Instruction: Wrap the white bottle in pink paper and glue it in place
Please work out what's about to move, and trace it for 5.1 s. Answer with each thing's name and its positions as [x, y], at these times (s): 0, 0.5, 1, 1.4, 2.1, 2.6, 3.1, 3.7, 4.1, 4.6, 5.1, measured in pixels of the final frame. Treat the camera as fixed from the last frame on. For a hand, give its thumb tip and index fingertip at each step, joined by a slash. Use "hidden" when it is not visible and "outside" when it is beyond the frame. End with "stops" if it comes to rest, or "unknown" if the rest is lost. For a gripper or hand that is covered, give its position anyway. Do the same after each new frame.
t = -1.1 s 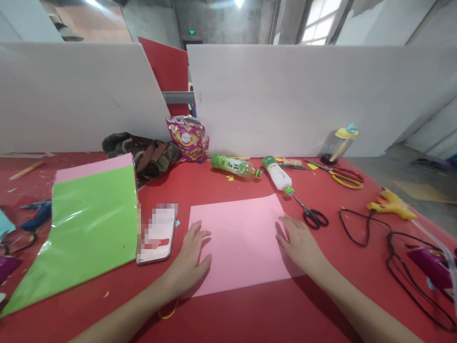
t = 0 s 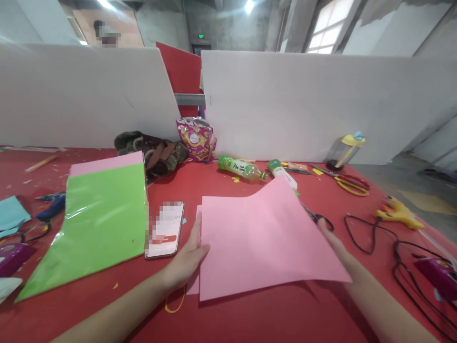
pink paper sheet: [258, 240] [241, 247] [241, 247] [245, 250] stops
right hand: [326, 216]/[289, 217] [252, 263]/[241, 235] [254, 258]/[244, 237] [256, 260]/[245, 238] [254, 266]/[243, 242] unknown

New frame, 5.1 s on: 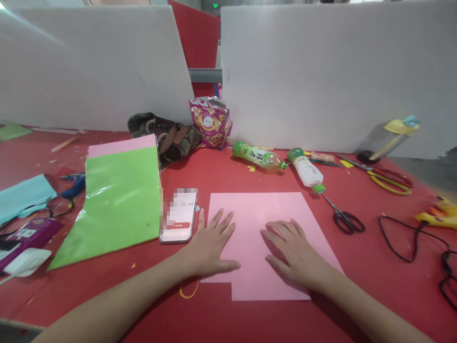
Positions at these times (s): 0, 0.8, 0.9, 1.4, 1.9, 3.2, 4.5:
right hand: [268, 254]/[261, 235] [267, 220]/[276, 213] [268, 214]/[277, 210] [259, 219]/[253, 212] [244, 218]/[234, 201] [280, 207]/[279, 202] [290, 241]/[294, 248]

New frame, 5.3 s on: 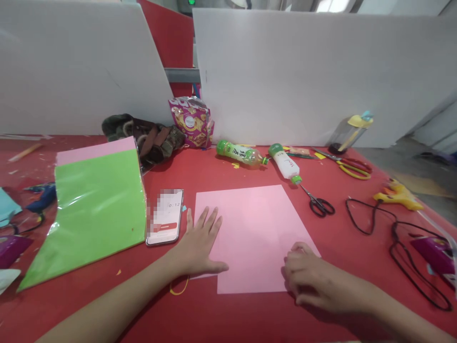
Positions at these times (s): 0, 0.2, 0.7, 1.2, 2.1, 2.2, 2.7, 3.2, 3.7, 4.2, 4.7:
pink paper sheet: [247, 238] [248, 239] [251, 238] [252, 235] [250, 223] [240, 209] [271, 237] [263, 245] stops
left hand: [227, 267]/[222, 218] [227, 264]/[223, 218] [225, 245]/[223, 218] [224, 249]/[228, 224] [214, 231]/[225, 230] [211, 226]/[218, 235] [204, 222]/[211, 204] [231, 274]/[244, 245] unknown
right hand: [294, 298]/[294, 296] [293, 302]/[277, 269] [286, 281]/[281, 270] [288, 267]/[284, 266] [315, 232]/[302, 215] [305, 230]/[301, 191] [271, 197]/[281, 205] [250, 217]/[245, 215] [233, 225]/[231, 211] [226, 221]/[222, 207] [232, 220]/[229, 208]

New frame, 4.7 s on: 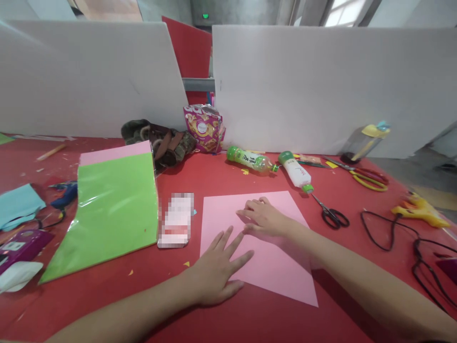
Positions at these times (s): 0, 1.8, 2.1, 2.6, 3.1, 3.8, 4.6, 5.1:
pink paper sheet: [273, 253] [272, 259] [266, 261] [272, 213] [268, 247] [266, 254] [270, 288] [256, 249]
left hand: [241, 285]/[254, 252] [228, 269]/[239, 266] [231, 269]/[247, 265] [228, 244]/[233, 219] [226, 246]/[238, 222] [233, 264]/[246, 254] [229, 245]/[229, 260] [212, 221]/[218, 224]
right hand: [242, 227]/[238, 215] [296, 285]/[283, 265] [284, 301]/[264, 273] [315, 211]/[304, 207] [279, 223]/[269, 218] [251, 224]/[249, 201] [242, 248]/[247, 254] unknown

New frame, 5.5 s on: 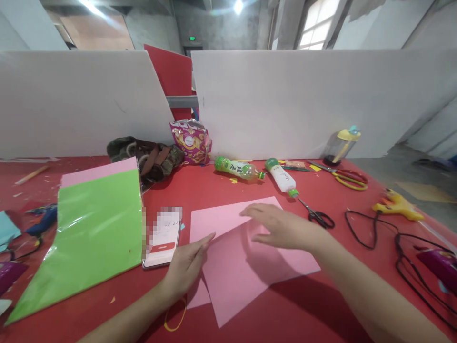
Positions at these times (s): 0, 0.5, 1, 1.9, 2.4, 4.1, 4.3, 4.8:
pink paper sheet: [249, 248] [256, 236] [243, 259] [252, 258] [252, 258] [225, 275] [244, 267] [253, 278]
right hand: [258, 233]/[244, 218] [265, 201]/[258, 202] [240, 270]/[206, 243] [284, 222]/[283, 217] [283, 216]/[279, 205] [241, 227]/[239, 218] [249, 218]/[249, 211] [246, 228]/[241, 217]

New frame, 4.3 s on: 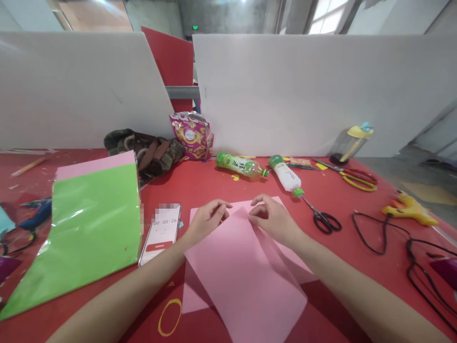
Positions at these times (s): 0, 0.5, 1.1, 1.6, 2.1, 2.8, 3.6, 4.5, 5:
pink paper sheet: [244, 272] [254, 286] [246, 250] [237, 230] [238, 238] [251, 279] [285, 224] [280, 250] [263, 221]
left hand: [226, 208]/[231, 212] [236, 230]/[236, 239] [209, 203]/[209, 211] [227, 224]/[236, 215] [223, 228]/[232, 228] [231, 247]/[228, 265] [228, 228]/[222, 222] [234, 231]/[204, 248] [198, 207]/[181, 230]
right hand: [252, 219]/[251, 211] [248, 230]/[243, 218] [273, 227]/[255, 202] [262, 230]/[235, 227] [275, 232]/[240, 229] [275, 234]/[255, 206] [311, 181]/[308, 159] [303, 197]/[291, 161] [308, 203]/[299, 164]

